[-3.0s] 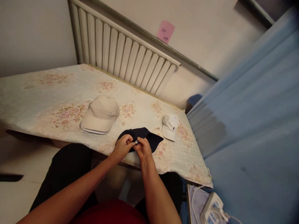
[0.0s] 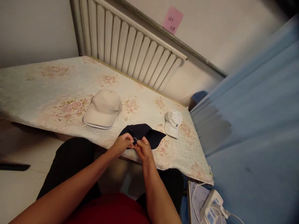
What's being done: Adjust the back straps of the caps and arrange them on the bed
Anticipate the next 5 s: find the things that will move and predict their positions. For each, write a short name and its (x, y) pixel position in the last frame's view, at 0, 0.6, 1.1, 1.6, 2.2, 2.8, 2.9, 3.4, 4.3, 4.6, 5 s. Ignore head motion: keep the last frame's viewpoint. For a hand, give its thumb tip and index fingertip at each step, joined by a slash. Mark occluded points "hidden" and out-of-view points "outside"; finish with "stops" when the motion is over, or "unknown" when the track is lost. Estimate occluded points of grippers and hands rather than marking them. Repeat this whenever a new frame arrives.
dark navy baseball cap: (143, 134) (143, 134) (143, 135) (143, 133) (143, 126) (153, 133) (154, 133) (162, 132) (155, 129) (156, 125) (151, 129)
left hand: (135, 141)/(132, 141) (134, 139)/(131, 141) (132, 140)/(132, 141) (133, 140)/(132, 142) (142, 149)/(143, 150) (154, 136)/(154, 127) (151, 127)/(156, 122) (151, 119)/(157, 116) (137, 113)/(145, 109) (136, 114)/(146, 110) (135, 118)/(144, 116)
right hand: (136, 141)/(138, 138) (136, 142)/(136, 138) (135, 139)/(138, 140) (135, 136)/(138, 139) (157, 119)/(160, 120) (168, 130)/(171, 128) (169, 131)/(172, 130) (176, 134)/(174, 130) (176, 132)/(176, 128) (179, 133)/(178, 129) (171, 135)/(170, 131)

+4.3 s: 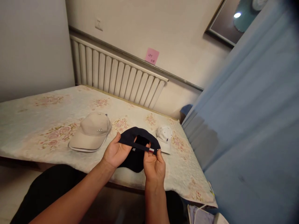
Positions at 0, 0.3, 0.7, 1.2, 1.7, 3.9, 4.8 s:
dark navy baseball cap: (138, 147) (138, 142) (136, 147) (135, 139) (129, 152) (131, 145) (132, 150)
left hand: (120, 133)/(129, 128) (119, 134)/(128, 129) (121, 137)/(129, 134) (122, 132)/(127, 130) (118, 146)/(123, 145) (144, 162)/(144, 158) (124, 138)/(134, 137)
right hand: (159, 147)/(158, 143) (162, 148)/(160, 144) (156, 151)/(154, 147) (151, 144)/(149, 140) (143, 156)/(141, 153) (145, 150)/(147, 141) (145, 172)/(145, 161)

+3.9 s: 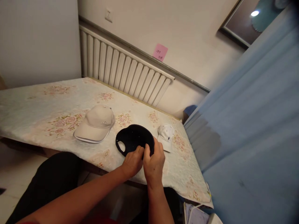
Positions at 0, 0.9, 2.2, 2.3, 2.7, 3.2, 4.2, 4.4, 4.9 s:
dark navy baseball cap: (134, 139) (135, 145) (133, 163) (133, 163) (135, 162) (135, 163) (138, 166) (139, 166) (139, 174)
left hand: (146, 157)/(146, 153) (127, 132)/(137, 132) (126, 142)/(138, 144) (127, 145)/(139, 147) (130, 148)/(141, 151) (130, 149)/(139, 149) (130, 150)/(138, 149) (130, 150)/(137, 144) (132, 153)/(140, 151)
right hand: (149, 145)/(151, 137) (147, 167)/(147, 156) (141, 165)/(139, 163) (141, 165)/(140, 163) (143, 166)/(141, 165) (145, 165)/(141, 163) (157, 164)/(154, 158) (158, 165)/(156, 157) (165, 165)/(156, 159)

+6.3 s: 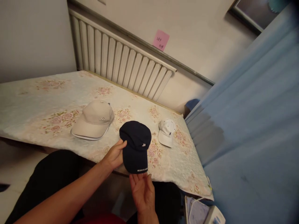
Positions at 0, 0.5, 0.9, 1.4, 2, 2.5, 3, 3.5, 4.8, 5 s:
dark navy baseball cap: (135, 145) (137, 147) (133, 149) (134, 148) (138, 146) (139, 146) (134, 145) (138, 151) (140, 150) (141, 148)
left hand: (130, 143)/(130, 135) (133, 141)/(137, 137) (133, 142)/(135, 139) (128, 137)/(133, 134) (127, 136)/(135, 133) (133, 140)/(140, 137) (133, 141)/(138, 138) (136, 144)/(138, 140) (122, 136)/(130, 130) (125, 137)/(133, 131)
right hand: (149, 172)/(143, 169) (144, 164)/(142, 161) (140, 166)/(138, 164) (145, 167)/(142, 164) (149, 165)/(142, 159) (150, 156)/(145, 149) (149, 154)/(145, 147) (144, 154)/(141, 150) (159, 155)/(159, 150) (161, 155)/(157, 148)

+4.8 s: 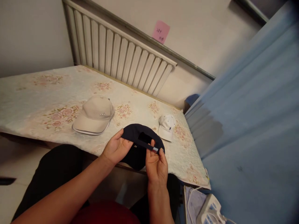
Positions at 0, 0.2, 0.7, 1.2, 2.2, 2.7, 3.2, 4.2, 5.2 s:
dark navy baseball cap: (141, 143) (142, 141) (143, 140) (141, 139) (142, 143) (133, 146) (140, 133) (137, 142) (152, 112)
left hand: (124, 130)/(131, 125) (127, 131)/(134, 125) (136, 134)/(144, 129) (133, 134)/(141, 129) (121, 155)/(119, 154) (123, 141)/(121, 145) (140, 147)/(145, 146) (128, 131)/(134, 131) (122, 137)/(122, 136)
right hand: (160, 148)/(160, 143) (162, 147)/(158, 141) (149, 140)/(149, 133) (148, 140)/(149, 132) (157, 137)/(158, 134) (140, 141)/(139, 138) (148, 144)/(144, 141) (151, 156)/(150, 152) (157, 123)/(158, 122)

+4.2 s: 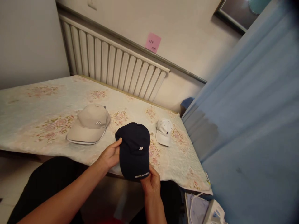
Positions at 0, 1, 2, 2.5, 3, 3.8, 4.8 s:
dark navy baseball cap: (134, 150) (149, 117) (150, 116) (149, 119) (149, 121) (148, 124) (148, 125)
left hand: (124, 139)/(131, 138) (119, 145)/(119, 144) stops
right hand: (149, 164)/(147, 159) (154, 129)/(155, 127) (154, 125)/(155, 124) (154, 125)/(152, 125) (153, 129)/(154, 131) (153, 133)/(153, 134) (153, 135)/(152, 135)

